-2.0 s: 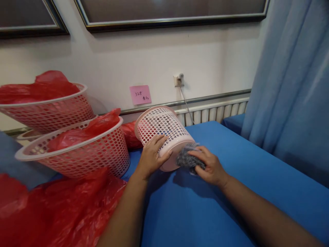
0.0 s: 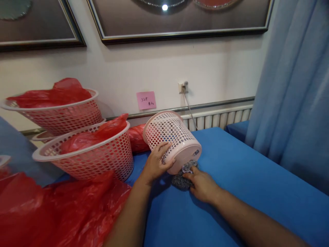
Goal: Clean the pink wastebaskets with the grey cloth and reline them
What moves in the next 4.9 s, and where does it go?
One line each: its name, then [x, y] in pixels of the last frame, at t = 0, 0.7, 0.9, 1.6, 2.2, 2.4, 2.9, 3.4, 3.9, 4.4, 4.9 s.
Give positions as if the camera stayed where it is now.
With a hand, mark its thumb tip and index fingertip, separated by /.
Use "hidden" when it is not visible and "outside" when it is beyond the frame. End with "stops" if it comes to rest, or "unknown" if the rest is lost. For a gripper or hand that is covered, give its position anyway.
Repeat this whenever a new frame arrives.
pink mesh wastebasket: [172, 140] [173, 139] [173, 140] [174, 139] [173, 139] [173, 137] [180, 141] [181, 137] [178, 142] [179, 140] [174, 146]
grey cloth: [184, 178] [192, 171] [194, 165] [176, 187] [194, 163] [195, 147] [215, 163] [198, 172] [223, 141] [208, 146] [217, 157]
left hand: [174, 159]/[173, 145] [175, 160]/[173, 145] [175, 160]/[173, 145] [177, 159]/[174, 145] [176, 161]/[173, 148] [179, 164]/[177, 149] [180, 165]/[176, 151] [183, 164]/[177, 152] [159, 140]/[145, 132] [156, 142]/[159, 149] [144, 150]/[147, 160]
right hand: [194, 185]/[182, 177] [193, 177]/[191, 168] [200, 169]/[195, 160] [184, 196]/[177, 190] [199, 168]/[193, 157] [205, 164]/[196, 152] [211, 160]/[211, 161] [208, 180]/[198, 172] [223, 150]/[223, 137] [217, 162]/[208, 158] [216, 157]/[210, 152]

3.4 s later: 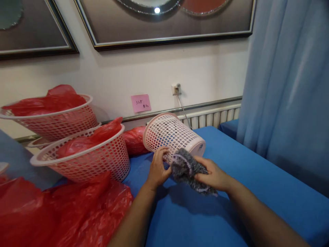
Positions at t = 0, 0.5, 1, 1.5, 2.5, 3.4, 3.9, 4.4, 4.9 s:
pink mesh wastebasket: [173, 138] [171, 142] [172, 140] [167, 147] [175, 154] [179, 166] [169, 161] stops
grey cloth: [188, 169] [212, 140] [199, 145] [209, 155] [211, 170] [215, 140] [230, 138] [139, 160] [201, 153]
left hand: [175, 163]/[170, 152] [153, 142]/[139, 134] [149, 144]/[153, 150] [138, 151]/[141, 160] [155, 168]/[159, 168] [149, 168]/[135, 158] [141, 170]/[140, 162] unknown
right hand: [197, 176]/[188, 169] [212, 148]/[212, 136] [207, 159]/[199, 156] [207, 155]/[202, 150] [204, 157]/[203, 153] [216, 146]/[217, 139] [225, 143]/[234, 134] [153, 172]/[138, 168] [200, 152]/[203, 145]

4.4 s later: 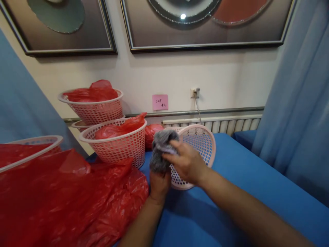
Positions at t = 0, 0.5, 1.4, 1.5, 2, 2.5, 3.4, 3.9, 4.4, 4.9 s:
pink mesh wastebasket: [184, 155] [185, 154] [190, 148] [190, 148] [188, 149] [193, 151] [193, 154] [197, 154] [199, 156] [205, 149]
grey cloth: [163, 149] [214, 156] [184, 189] [184, 187] [200, 158] [177, 184] [209, 160] [188, 192] [201, 174] [197, 176]
right hand: [174, 161]/[163, 155] [214, 154]/[216, 148] [185, 193]/[178, 177] [185, 192]/[179, 175] [200, 165]/[203, 152] [185, 188]/[180, 193] [217, 167]/[212, 164] [195, 198]/[181, 190] [211, 180]/[204, 177] [201, 182]/[190, 167]

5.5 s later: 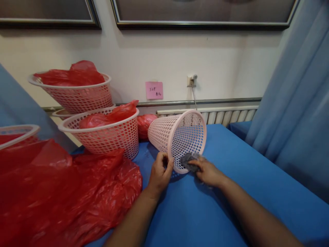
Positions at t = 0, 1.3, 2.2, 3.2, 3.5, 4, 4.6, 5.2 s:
pink mesh wastebasket: [179, 139] [184, 140] [185, 136] [186, 136] [185, 137] [184, 139] [188, 136] [185, 138]
grey cloth: [190, 162] [199, 157] [190, 170] [208, 147] [193, 160] [209, 144] [194, 167] [191, 177]
left hand: [173, 159]/[171, 160] [167, 155]/[163, 145] [174, 166]/[171, 164] [170, 155]/[171, 158] [172, 156]/[173, 160] [167, 153]/[167, 152] [178, 160]/[178, 162] [169, 156]/[170, 159]
right hand: [199, 172]/[188, 161] [203, 164]/[198, 154] [193, 174]/[185, 163] [211, 159]/[206, 149] [201, 171]/[191, 160] [212, 156]/[207, 145] [200, 170]/[190, 162] [193, 182]/[181, 172]

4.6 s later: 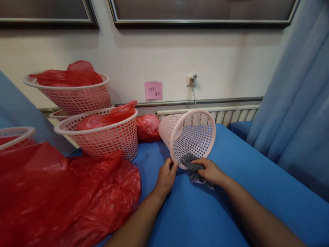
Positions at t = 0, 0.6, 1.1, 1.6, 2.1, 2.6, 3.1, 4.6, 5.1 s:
pink mesh wastebasket: [189, 137] [185, 140] [188, 138] [191, 138] [185, 143] [189, 138] [189, 143] hidden [190, 145]
grey cloth: [194, 169] [191, 180] [198, 160] [192, 177] [196, 160] [192, 176] [213, 140] [152, 153] [221, 129]
left hand: [178, 162]/[178, 164] [169, 158]/[170, 161] [176, 162]/[175, 161] [173, 159]/[173, 164] [167, 158]/[167, 163] [184, 167]/[185, 173] [171, 159]/[168, 169] unknown
right hand: [201, 172]/[191, 163] [194, 184]/[182, 174] [204, 166]/[198, 155] [194, 180]/[183, 168] [204, 168]/[195, 159] [191, 175]/[184, 162] [219, 150]/[211, 140] [165, 168]/[154, 163] [221, 131]/[221, 121]

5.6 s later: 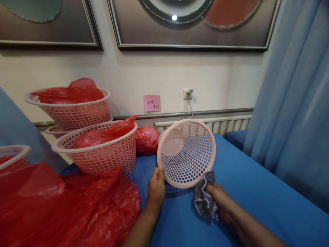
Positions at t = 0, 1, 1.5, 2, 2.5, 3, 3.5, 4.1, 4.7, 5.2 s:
pink mesh wastebasket: [186, 152] [197, 155] [194, 159] [194, 155] [191, 159] [195, 158] [195, 160] [197, 158] [206, 157] [208, 159]
grey cloth: [205, 150] [165, 175] [203, 185] [207, 170] [211, 157] [184, 195] [185, 183] [185, 192] [191, 186] [194, 183]
left hand: [163, 168]/[165, 177] [153, 168]/[169, 172] [173, 172]/[170, 176] [174, 172]/[170, 175] [168, 170]/[168, 176] [168, 171]/[169, 175] [166, 172]/[168, 176] [171, 174]/[171, 179] [185, 180]/[182, 179] [183, 179]/[186, 187]

